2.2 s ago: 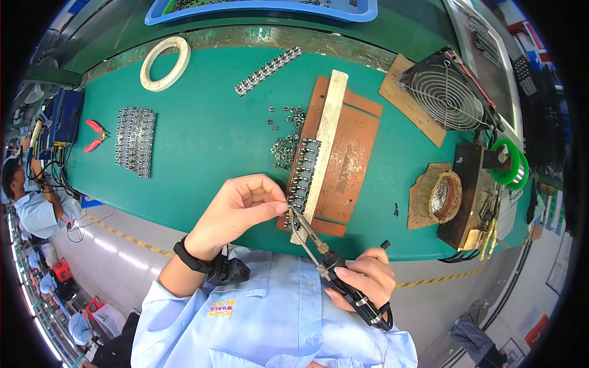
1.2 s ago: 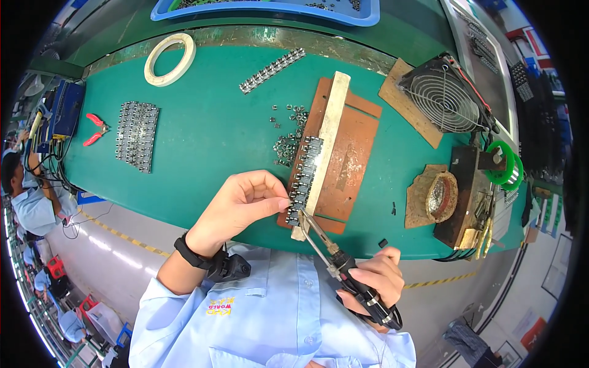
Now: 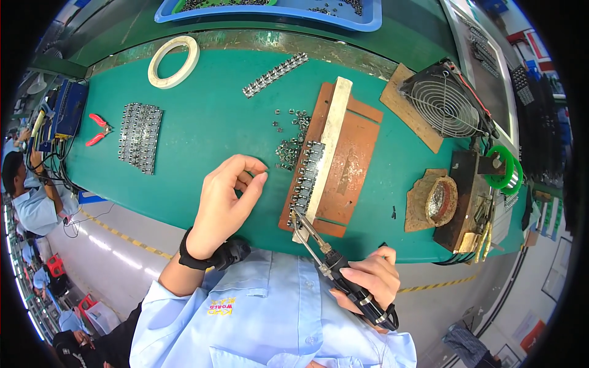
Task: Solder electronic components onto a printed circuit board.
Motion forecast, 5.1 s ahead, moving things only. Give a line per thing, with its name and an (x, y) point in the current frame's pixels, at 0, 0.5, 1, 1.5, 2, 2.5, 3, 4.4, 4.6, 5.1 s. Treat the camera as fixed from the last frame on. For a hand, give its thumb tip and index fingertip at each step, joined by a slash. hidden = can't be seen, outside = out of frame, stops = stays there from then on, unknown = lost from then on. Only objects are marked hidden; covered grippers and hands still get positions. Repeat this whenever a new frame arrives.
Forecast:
black soldering iron with solder feed tube: (336, 266) (366, 310) (383, 306) (378, 264) (377, 256) (374, 253) (370, 254) (332, 268) stops
small metal component: hidden hidden hidden (281, 209) (295, 213) (297, 211) (296, 209) (290, 212) stops
left hand: (262, 178)/(260, 173) (254, 201)/(249, 193) (254, 240)/(257, 229) (274, 214)/(282, 207) (290, 218)/(290, 212) (293, 213)/(291, 208) (293, 214)/(290, 208) (285, 214)/(284, 209) stops
right hand: (333, 285)/(345, 269) (345, 331)/(369, 306) (363, 320)/(391, 297) (360, 284)/(385, 266) (361, 282)/(384, 260) (359, 281)/(382, 258) (355, 282)/(379, 259) (327, 293)/(338, 273) stops

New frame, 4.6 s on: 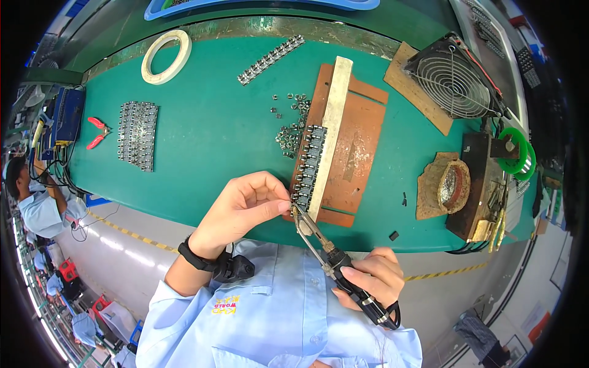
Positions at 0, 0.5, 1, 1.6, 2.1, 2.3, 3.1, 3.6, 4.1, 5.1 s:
black soldering iron with solder feed tube: (338, 263) (340, 267) (336, 264) (387, 248) (396, 234) (397, 234) (393, 231) (394, 229) (350, 274) (331, 272)
left hand: (286, 205)/(286, 201) (287, 206)/(285, 201) (288, 206)/(286, 201) (289, 205)/(288, 202) (277, 173)/(275, 162) (283, 168)/(283, 154) (280, 216)/(282, 210) (288, 216)/(286, 202) (283, 215)/(284, 202) (281, 217)/(281, 203)
right hand: (335, 286)/(344, 269) (337, 289)/(346, 273) (335, 287)/(343, 272) (367, 284)/(393, 255) (381, 261)/(403, 236) (383, 260)/(405, 235) (379, 256)/(400, 232) (381, 255)/(402, 232) (342, 296)/(362, 281) (331, 293)/(337, 281)

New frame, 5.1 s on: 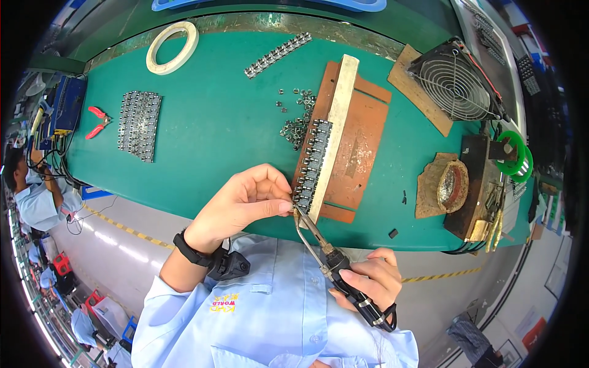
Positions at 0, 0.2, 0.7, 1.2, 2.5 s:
black soldering iron with solder feed tube: (336, 264) (343, 267) (337, 266) (338, 263) (389, 259)
left hand: (287, 206)/(288, 192) (289, 205)/(290, 192) (289, 206)/(288, 193) (290, 204)/(289, 193) (283, 241)/(283, 230)
right hand: (334, 286)/(343, 273) (337, 290)/(349, 274) (333, 292)/(345, 274) (335, 289)/(345, 273) (361, 276)/(385, 272)

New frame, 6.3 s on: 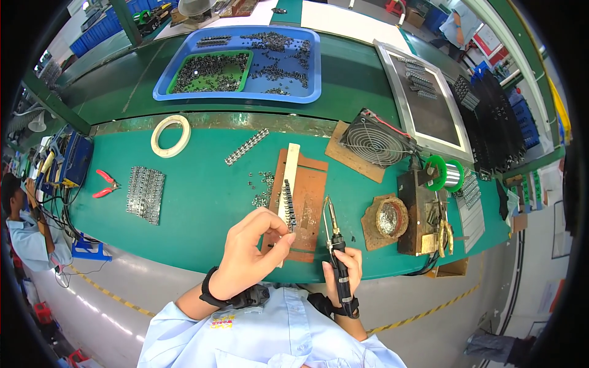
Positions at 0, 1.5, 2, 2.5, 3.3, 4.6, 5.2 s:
black soldering iron with solder feed tube: (337, 247) hidden (339, 245) (338, 242) (338, 246) (339, 307) (363, 290)
circuit board strip with components: (289, 206) (272, 216) (268, 223) (276, 224) (274, 227) (269, 273) (288, 275)
left hand: (289, 239)/(282, 237) (269, 235)/(265, 230) (269, 236)/(263, 218) (273, 230)/(271, 215) (268, 227)/(269, 220) (259, 272)/(264, 263) (275, 268)/(281, 266)

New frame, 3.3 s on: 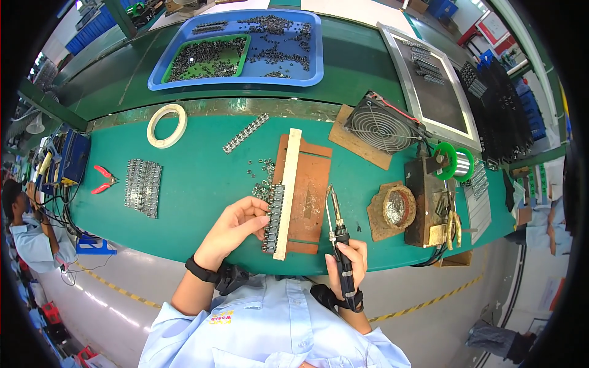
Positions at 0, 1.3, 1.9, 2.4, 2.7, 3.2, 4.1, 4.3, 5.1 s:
black soldering iron with solder feed tube: (341, 237) (342, 302) (367, 285) (385, 257) (373, 257) (357, 251) (351, 240) (346, 236) (339, 234)
circuit board strip with components: (273, 218) (269, 267) (288, 269) (309, 241) (312, 243) (295, 230) (280, 218) (270, 218) (264, 216)
left hand: (267, 219)/(268, 210) (258, 266)/(263, 256) (275, 262)/(281, 260) (299, 243)/(302, 236) (304, 244)/(305, 236) (295, 231)/(290, 225) (278, 224)/(273, 219) (264, 221)/(262, 218) (261, 218)/(260, 210)
right hand: (327, 255)/(340, 244) (329, 308)/(339, 302) (347, 292)/(358, 290) (368, 266)/(382, 264) (363, 268)/(375, 260) (342, 267)/(355, 261) (333, 256)/(343, 250) (328, 252)/(337, 246) (324, 250)/(331, 243)

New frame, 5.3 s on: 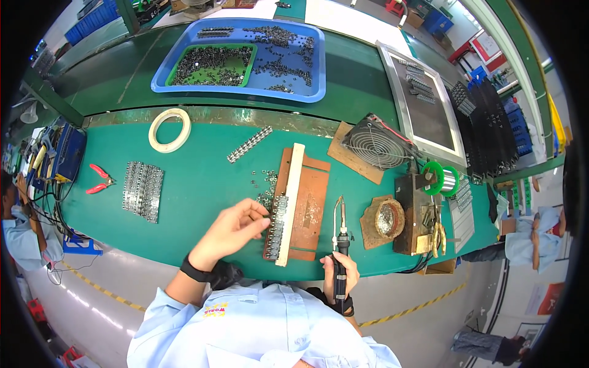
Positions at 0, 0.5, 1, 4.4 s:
black soldering iron with solder feed tube: (342, 244) (314, 219) (318, 209) (302, 224)
circuit board strip with components: (276, 227) (277, 223) (271, 215) (276, 205)
left hand: (266, 221)/(266, 214) (275, 197)/(274, 199) (268, 188)/(268, 193) (274, 180)/(274, 186)
right hand: (327, 259)/(336, 252) (298, 238)/(306, 230) (301, 235)/(317, 214) (301, 244)/(309, 221)

